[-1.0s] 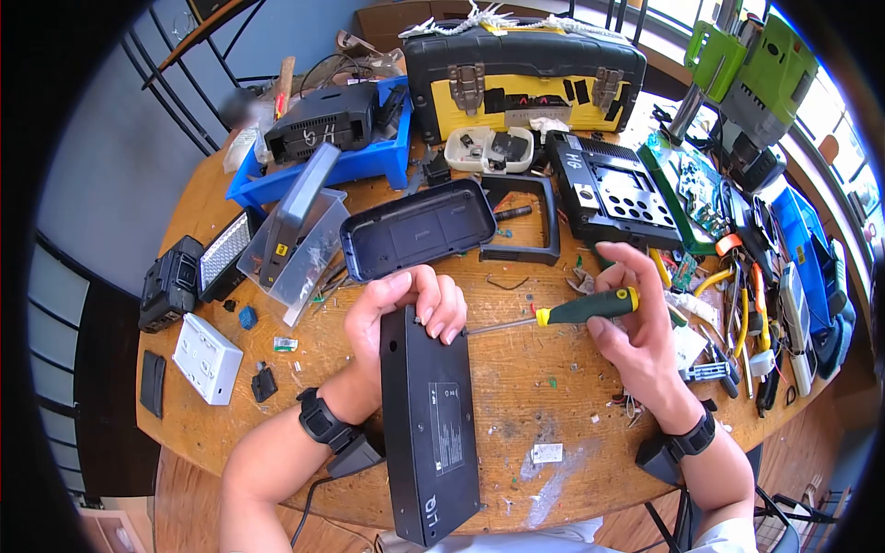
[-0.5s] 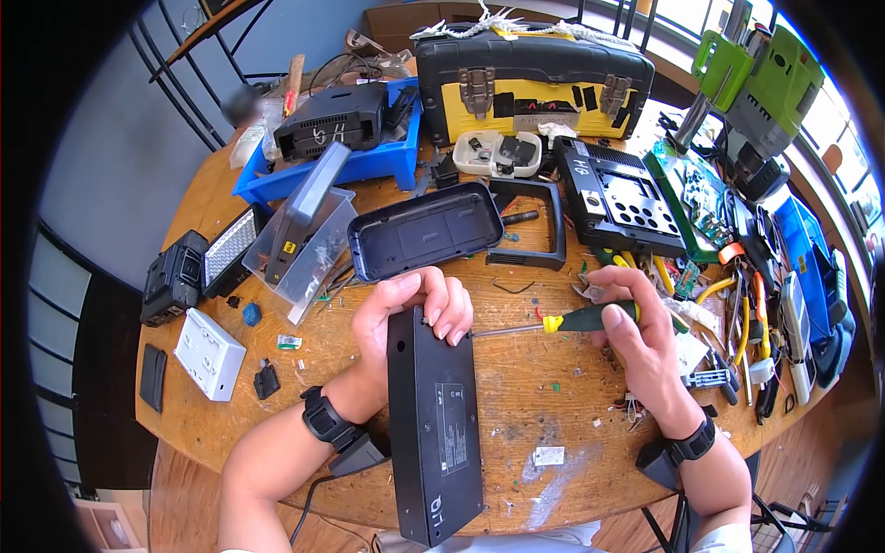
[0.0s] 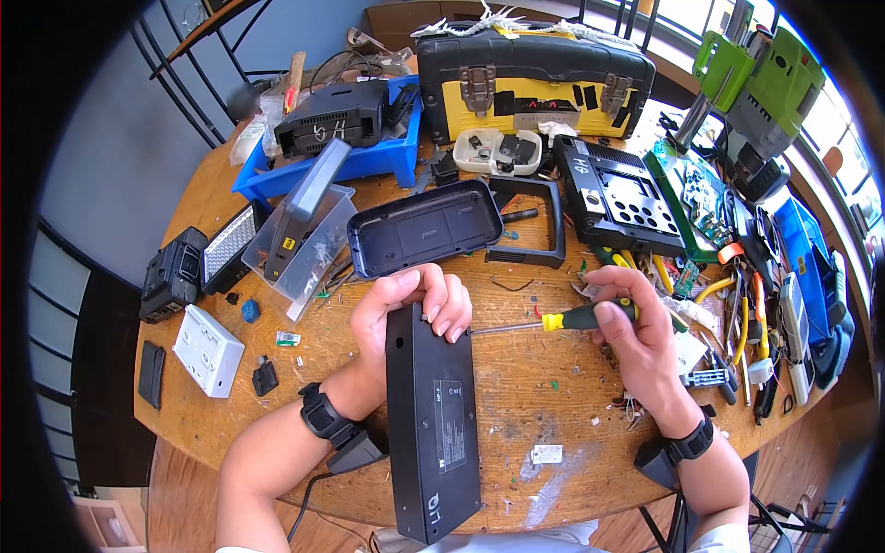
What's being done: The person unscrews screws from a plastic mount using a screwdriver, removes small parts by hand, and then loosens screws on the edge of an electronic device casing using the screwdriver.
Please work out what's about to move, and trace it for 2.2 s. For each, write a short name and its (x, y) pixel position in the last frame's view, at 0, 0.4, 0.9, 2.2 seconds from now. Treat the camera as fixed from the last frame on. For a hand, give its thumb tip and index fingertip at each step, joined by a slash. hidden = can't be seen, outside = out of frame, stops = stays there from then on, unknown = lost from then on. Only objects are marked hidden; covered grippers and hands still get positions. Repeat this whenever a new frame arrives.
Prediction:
green and yellow screwdriver: (559, 321) (564, 315) (515, 338) hidden
black rectangular electronic device casing: (434, 424) (436, 426) (438, 428) (495, 452)
right hand: (590, 322)/(589, 279) (598, 316)/(600, 281) (547, 365)/(538, 353) (511, 369)/(517, 353)

